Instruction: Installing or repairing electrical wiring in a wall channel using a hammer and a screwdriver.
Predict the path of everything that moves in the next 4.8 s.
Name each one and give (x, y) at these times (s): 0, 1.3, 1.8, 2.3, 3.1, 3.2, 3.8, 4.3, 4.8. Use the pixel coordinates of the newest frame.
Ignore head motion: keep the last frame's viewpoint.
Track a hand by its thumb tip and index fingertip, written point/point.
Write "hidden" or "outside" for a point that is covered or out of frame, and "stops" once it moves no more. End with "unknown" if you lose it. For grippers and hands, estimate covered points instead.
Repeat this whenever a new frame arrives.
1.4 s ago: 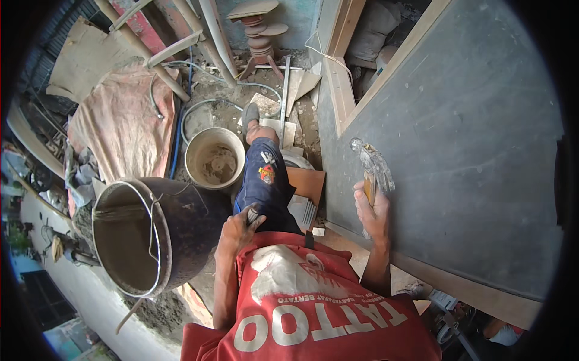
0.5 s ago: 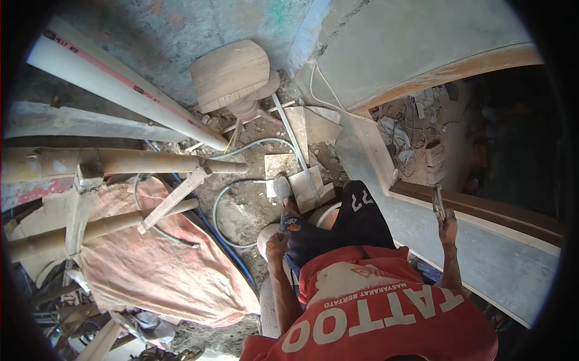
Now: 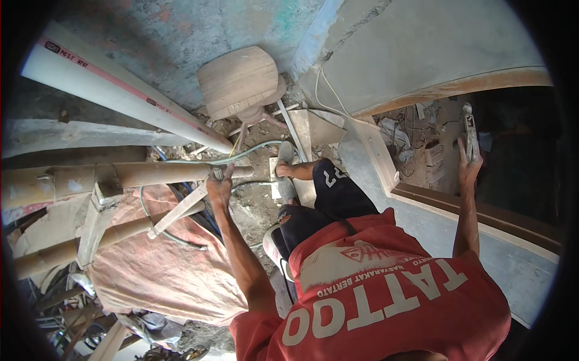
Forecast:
claw hammer with wooden handle: (470, 134) (338, 140) (320, 151) (323, 154) (335, 166) (338, 167) (333, 158) (317, 134) (315, 130)
screwdriver with dark ribbed handle: (218, 173) (310, 99) (313, 89) (315, 79) (318, 76) (320, 75) (313, 74) (317, 84) (320, 85)
left hand: (230, 166)/(225, 167) (315, 103)/(313, 101) (313, 84)/(318, 88) (326, 83)/(314, 82) (327, 82)/(324, 78) (329, 82)/(324, 77) (313, 76)/(317, 79) (318, 77)/(323, 84) (323, 77)/(326, 85)
right hand: (461, 140)/(466, 137) (334, 145)/(339, 147) (324, 154)/(327, 150) (325, 154)/(330, 154) (335, 171)/(339, 169) (337, 173)/(341, 171) (331, 163)/(334, 161) (314, 132)/(318, 129) (312, 124)/(316, 122)

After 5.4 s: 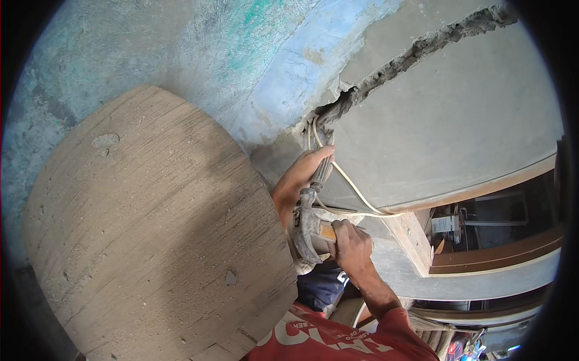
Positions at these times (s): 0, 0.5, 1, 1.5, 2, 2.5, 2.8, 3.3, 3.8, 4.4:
claw hammer with wooden handle: (315, 229) (326, 260) (329, 271) (316, 212) (323, 260) (329, 227) (347, 250) (345, 229) (334, 205) (324, 218)
screwdriver with dark ribbed handle: (324, 166) (324, 166) (324, 164) (320, 154) (323, 155) (318, 142) (319, 163) (319, 150) (308, 141) (303, 160)
left hand: (334, 146)/(332, 161) (335, 143)/(333, 158) (333, 139)/(332, 153) (330, 137)/(327, 150) (331, 134)/(330, 147) (326, 117)/(325, 128) (316, 140)/(323, 152) (316, 131)/(327, 140) (315, 122)/(329, 130) (308, 139)/(316, 148)
right hand: (328, 239)/(335, 228) (324, 244)/(335, 239) (330, 247)/(339, 243) (327, 223)/(337, 216) (324, 244)/(334, 239) (333, 224)/(340, 223) (336, 239)/(349, 236) (337, 240)/(350, 231) (332, 223)/(348, 200) (321, 237)/(335, 219)

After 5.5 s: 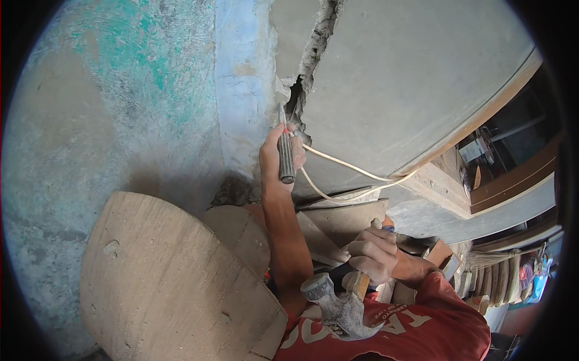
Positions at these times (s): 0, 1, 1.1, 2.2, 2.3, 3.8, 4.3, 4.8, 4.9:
claw hammer with wooden handle: (351, 298) (344, 267) (346, 261) (371, 214) (376, 193) (248, 190) (294, 175) (320, 130) (321, 105)
screwdriver with dark ribbed handle: (285, 151) (301, 140) (300, 143) (322, 163) (318, 168) (347, 320) outside outside outside
small wooden pedestal table: (176, 280) (176, 280) (176, 280) (176, 280) (176, 280) (199, 303) (229, 294) (226, 297) (226, 313)
left hand: (283, 122)/(294, 126) (302, 117)/(309, 125) (298, 119)/(305, 127) (313, 143)/(322, 146) (317, 150)/(323, 153) (359, 342)/(362, 352) outside outside outside
right hand: (350, 262)/(353, 253) (336, 239)/(350, 232) (339, 234)/(352, 227) (350, 225)/(360, 210) (349, 214)/(354, 200) (255, 229)/(239, 216) (302, 206)/(294, 199) (317, 182)/(307, 163) (323, 166)/(316, 145)

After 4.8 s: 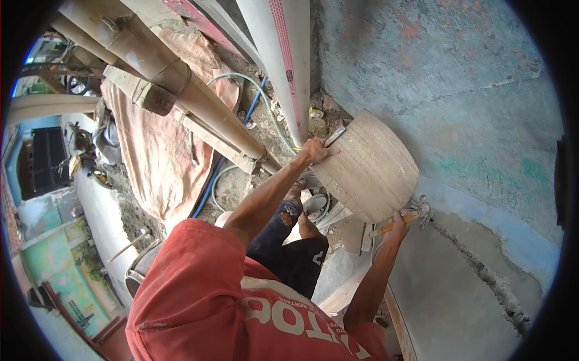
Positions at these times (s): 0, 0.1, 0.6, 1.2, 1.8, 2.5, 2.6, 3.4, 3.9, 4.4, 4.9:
claw hammer with wooden handle: (410, 217) (417, 218) (439, 258) (369, 282) (366, 267) (325, 242) (319, 236) (215, 179) (97, 135) (53, 100) (145, 162)
screwdriver with dark ribbed handle: (332, 138) (328, 140) (299, 201) (218, 242) (227, 249) (224, 271) (220, 274) (189, 272) (113, 251) (52, 200) (81, 193)
small wooden pedestal table: (365, 167) (365, 168) (358, 211) (273, 246) (274, 247) (261, 257) (257, 257) (211, 230) (137, 192) (74, 126) (106, 111)
left hand: (338, 153)/(320, 155) (336, 157)/(318, 160) (312, 218)/(297, 221) (224, 250)/(226, 258) (231, 252)/(234, 263) (230, 273)/(233, 285) (226, 276)/(228, 288) (194, 269)/(202, 276) (113, 243)/(121, 248) (47, 189)/(52, 185) (85, 151)/(91, 158)
right hand: (395, 211)/(401, 209) (400, 213)/(406, 213) (420, 250)/(425, 254) (348, 281)/(353, 289) (344, 273)/(352, 273) (311, 254)/(319, 258) (307, 250)/(317, 251) (214, 195)/(221, 188) (102, 149)/(103, 142) (40, 99)/(38, 102) (147, 177)/(143, 167)

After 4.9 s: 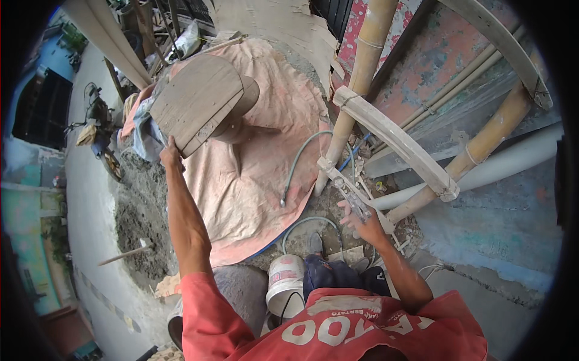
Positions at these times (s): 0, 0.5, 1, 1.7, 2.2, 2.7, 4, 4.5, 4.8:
claw hammer with wooden handle: (355, 203) (397, 294) (398, 296) (399, 298) (400, 279) (408, 262) (374, 264) stops
screwdriver with dark ribbed handle: (171, 193) (199, 200) (300, 225) (405, 241) (429, 245) (431, 234) (435, 264) (438, 261) (421, 253)
left hand: (172, 134)/(176, 149) (196, 183)/(201, 186) (318, 269)/(314, 269) (401, 245)/(398, 242) (428, 242)/(428, 237) (432, 228)/(431, 225) (431, 262)/(431, 259) (436, 261)/(435, 257) (421, 255)/(417, 252)
right hand: (350, 217)/(344, 206) (392, 295)/(395, 295) (358, 302)/(356, 308) (396, 300)/(390, 303) (398, 281)/(394, 283) (406, 263)/(404, 264) (370, 265)/(374, 268) (374, 261)/(379, 266) (373, 262)/(378, 266)

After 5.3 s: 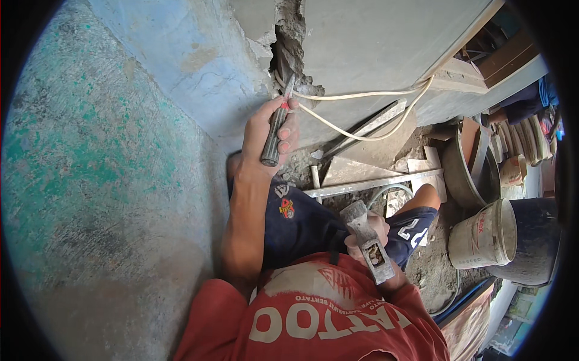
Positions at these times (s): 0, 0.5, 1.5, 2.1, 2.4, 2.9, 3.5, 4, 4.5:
claw hammer with wooden handle: (369, 244) (284, 246) (288, 207) (298, 178) (295, 174) (319, 228) (295, 213) (286, 169) (292, 156)
screwdriver with dark ribbed handle: (276, 129) (270, 119) (278, 109) (286, 101) (283, 101) (295, 119) (283, 102) (276, 95) (286, 88)
left hand: (281, 99)/(297, 105) (279, 86)/(284, 91) (284, 82)/(290, 88) (285, 75)/(290, 84) (283, 75)/(289, 84) (290, 97)/(295, 100) (283, 83)/(296, 80) (275, 87)/(283, 87) (278, 70)/(285, 76)
right hand: (342, 244)/(352, 224) (298, 233)/(306, 221) (296, 203)/(311, 199) (299, 202)/(312, 198) (297, 178)/(313, 177) (313, 218)/(326, 210) (305, 206)/(308, 190) (304, 182)/(306, 163) (306, 172)/(313, 157)

